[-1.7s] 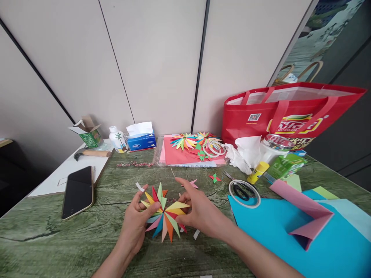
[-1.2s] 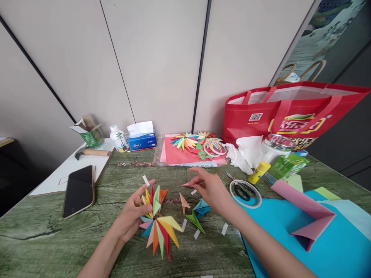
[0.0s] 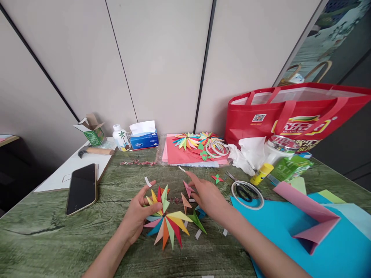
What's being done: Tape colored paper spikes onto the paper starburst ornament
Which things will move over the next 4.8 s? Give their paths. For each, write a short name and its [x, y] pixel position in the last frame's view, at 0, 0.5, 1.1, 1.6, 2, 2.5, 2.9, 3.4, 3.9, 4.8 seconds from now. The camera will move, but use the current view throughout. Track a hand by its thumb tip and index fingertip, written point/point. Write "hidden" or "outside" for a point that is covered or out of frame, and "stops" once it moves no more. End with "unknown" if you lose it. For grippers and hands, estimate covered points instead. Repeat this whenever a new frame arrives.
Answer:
multicolored paper starburst: [164, 216] [164, 216] [158, 215] [160, 211] [177, 195] [179, 192] [181, 182] stops
orange paper spike: hidden hidden [165, 194] [171, 194] [189, 172] [186, 172] [186, 165] [184, 166] stops
white tape strip: [182, 169] [181, 170] [167, 177] [160, 170] [198, 155] [192, 155] [191, 148] [189, 148] stops
white tape strip: [148, 182] [148, 182] [147, 180] [143, 180] [155, 166] [159, 165] [160, 156] [156, 157] stops
left hand: [163, 204]/[154, 180] [163, 203]/[152, 180] [157, 203]/[155, 178] [159, 199]/[150, 177] [176, 184]/[161, 166] [179, 181]/[163, 165] [181, 173]/[167, 157] [178, 171]/[163, 159] stops
right hand: [196, 193]/[186, 174] [197, 195]/[185, 175] [183, 201]/[169, 179] [177, 198]/[165, 173] [189, 176]/[196, 160] [185, 177]/[192, 162] [185, 169]/[192, 154] [183, 170]/[190, 156] stops

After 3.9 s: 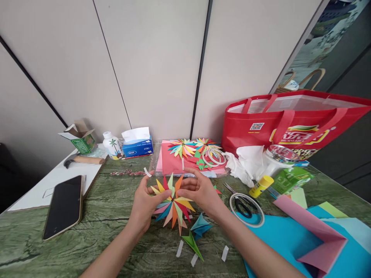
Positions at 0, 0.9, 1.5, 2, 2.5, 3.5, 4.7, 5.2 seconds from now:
right hand: [178, 194]/[184, 172] [178, 191]/[184, 172] [176, 192]/[183, 172] [175, 191]/[182, 174] [174, 196]/[182, 174] [172, 200]/[179, 177] [172, 192]/[181, 178] [172, 201]/[180, 174]

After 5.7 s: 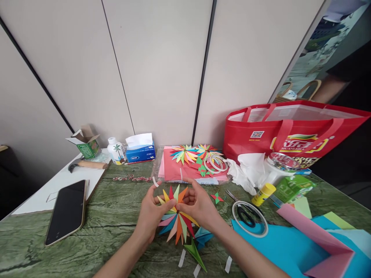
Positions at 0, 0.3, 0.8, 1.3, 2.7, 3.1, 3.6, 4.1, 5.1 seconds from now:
multicolored paper starburst: [178, 212] [179, 213] [177, 216] [176, 220] [163, 216] [166, 220] [166, 224] [169, 221] [175, 215]
orange paper spike: [183, 195] [184, 195] [179, 196] [179, 201] [168, 196] [171, 198] [173, 202] [175, 200] [177, 195]
white tape strip: [181, 174] [183, 174] [182, 175] [181, 178] [185, 187] [185, 182] [178, 210] [175, 211] [174, 205]
left hand: [178, 199]/[163, 183] [178, 201]/[168, 184] [177, 202]/[164, 183] [179, 207]/[169, 187] [168, 199]/[161, 179] [172, 203]/[166, 182] [172, 207]/[165, 184] [174, 206]/[163, 182] [179, 202]/[157, 179]
right hand: [176, 206]/[181, 181] [177, 207]/[182, 182] [175, 210]/[182, 183] [175, 218]/[182, 185] [188, 191]/[191, 197] [190, 183]/[191, 192] [183, 206]/[191, 213] [180, 208]/[186, 216] [183, 213]/[184, 209]

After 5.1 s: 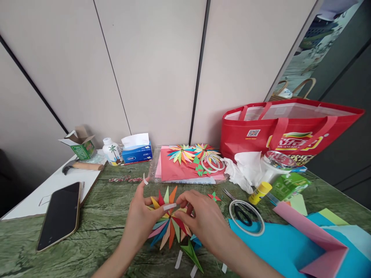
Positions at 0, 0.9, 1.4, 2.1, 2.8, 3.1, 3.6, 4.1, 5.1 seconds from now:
multicolored paper starburst: [170, 217] [169, 217] [172, 222] [173, 225] [173, 226] [173, 225] [173, 224] [176, 222] [173, 215]
orange paper spike: [173, 196] [170, 195] [174, 199] [176, 201] [177, 201] [177, 200] [176, 201] [178, 200] [189, 243]
white tape strip: [170, 207] [187, 196] [180, 207] [179, 210] [179, 209] [178, 209] [179, 207] [181, 203] [193, 229]
left hand: [174, 204]/[152, 180] [170, 198]/[156, 179] [172, 203]/[158, 181] [175, 206]/[159, 183] [175, 205]/[160, 182] [176, 205]/[160, 182] [176, 206]/[160, 182] [178, 210]/[158, 179] [150, 261]/[175, 227]
right hand: [179, 215]/[180, 210] [192, 192]/[193, 189] [186, 202]/[189, 192] [185, 204]/[190, 193] [184, 205]/[189, 193] [184, 205]/[188, 194] [178, 215]/[183, 193] [182, 212]/[182, 195] [193, 232]/[188, 226]

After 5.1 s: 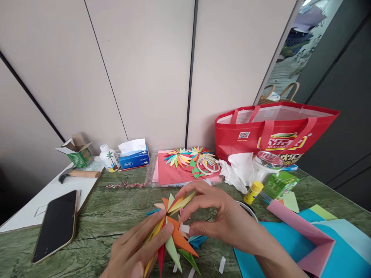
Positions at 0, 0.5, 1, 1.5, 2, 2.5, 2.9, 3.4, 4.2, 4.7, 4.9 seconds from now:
multicolored paper starburst: [167, 216] [169, 218] [167, 218] [167, 219] [166, 218] [166, 223] [175, 222] [174, 222] stops
orange paper spike: [181, 242] [185, 247] [186, 245] [187, 246] [186, 242] [178, 219] [171, 202] [172, 201] [170, 200] stops
white tape strip: hidden hidden hidden hidden hidden [134, 221] [145, 187] [146, 188] [143, 190] stops
left hand: [145, 261]/[169, 228] outside/[172, 235] outside/[174, 237] outside/[175, 238] outside/[176, 238] [163, 227]/[145, 199] [171, 210]/[153, 187] [172, 210]/[155, 188] [172, 208]/[153, 189] [171, 207]/[150, 189] [171, 207]/[150, 189]
right hand: [185, 231]/[180, 226] [179, 230]/[174, 230] [181, 228]/[180, 230] [180, 231]/[173, 239] [182, 230]/[170, 233] [182, 221]/[176, 224] [179, 213]/[179, 212] [177, 215]/[177, 212] [174, 212]/[174, 213] stops

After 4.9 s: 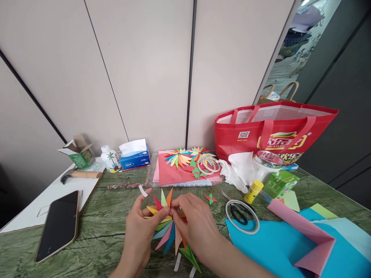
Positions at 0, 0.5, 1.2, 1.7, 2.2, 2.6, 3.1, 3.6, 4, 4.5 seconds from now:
right hand: [176, 210]/[174, 211] [174, 207]/[174, 213] [175, 210]/[173, 214] [176, 210]/[176, 214] [178, 214]/[176, 215] [175, 210]/[176, 217] [175, 212]/[178, 222] [176, 212]/[178, 222] [176, 213]/[175, 217] [176, 209]/[176, 216]

